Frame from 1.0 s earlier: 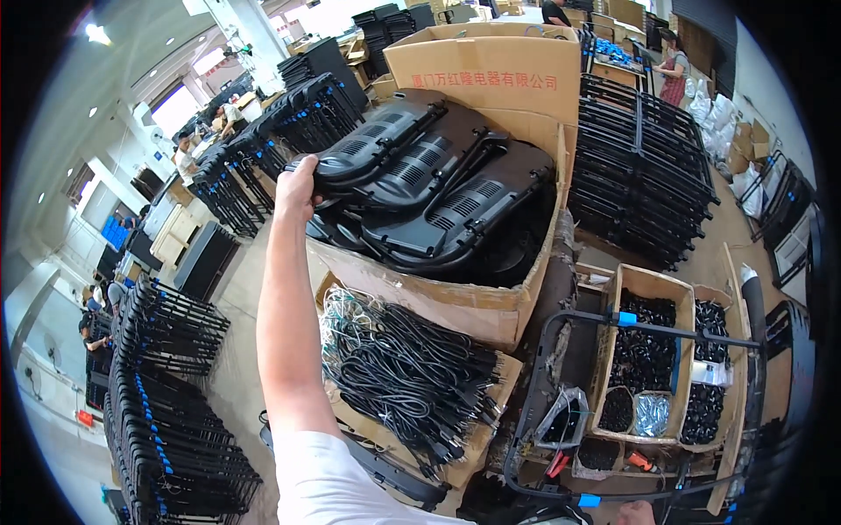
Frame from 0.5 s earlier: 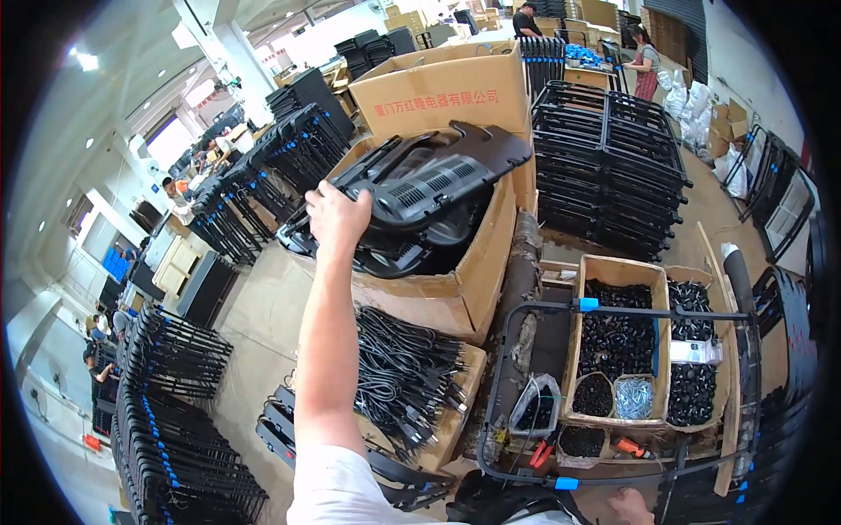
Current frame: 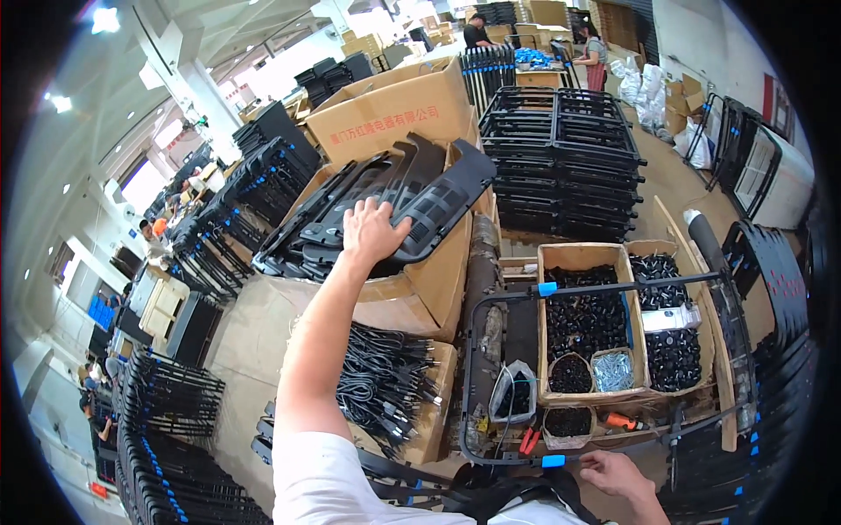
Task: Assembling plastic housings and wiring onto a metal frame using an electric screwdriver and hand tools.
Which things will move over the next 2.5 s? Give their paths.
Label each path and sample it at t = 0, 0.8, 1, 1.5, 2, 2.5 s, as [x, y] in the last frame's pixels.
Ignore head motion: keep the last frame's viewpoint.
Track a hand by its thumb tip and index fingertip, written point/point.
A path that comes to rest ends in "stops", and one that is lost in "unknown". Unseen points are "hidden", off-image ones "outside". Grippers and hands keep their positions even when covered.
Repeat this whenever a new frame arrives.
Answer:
black vented plastic housing: [440, 206] [541, 331] [539, 356] [494, 379] [490, 371] [490, 371]
left hand: [407, 222]/[387, 214] [494, 249]/[480, 224] [440, 309]/[434, 289] [473, 438]/[459, 422] [566, 423]/[572, 417] [556, 437]/[560, 436]
right hand: [586, 475]/[588, 462] [601, 366]/[609, 343] [548, 388]/[547, 382] [498, 404]/[501, 404] [587, 487]/[578, 494] [609, 427]/[601, 432]

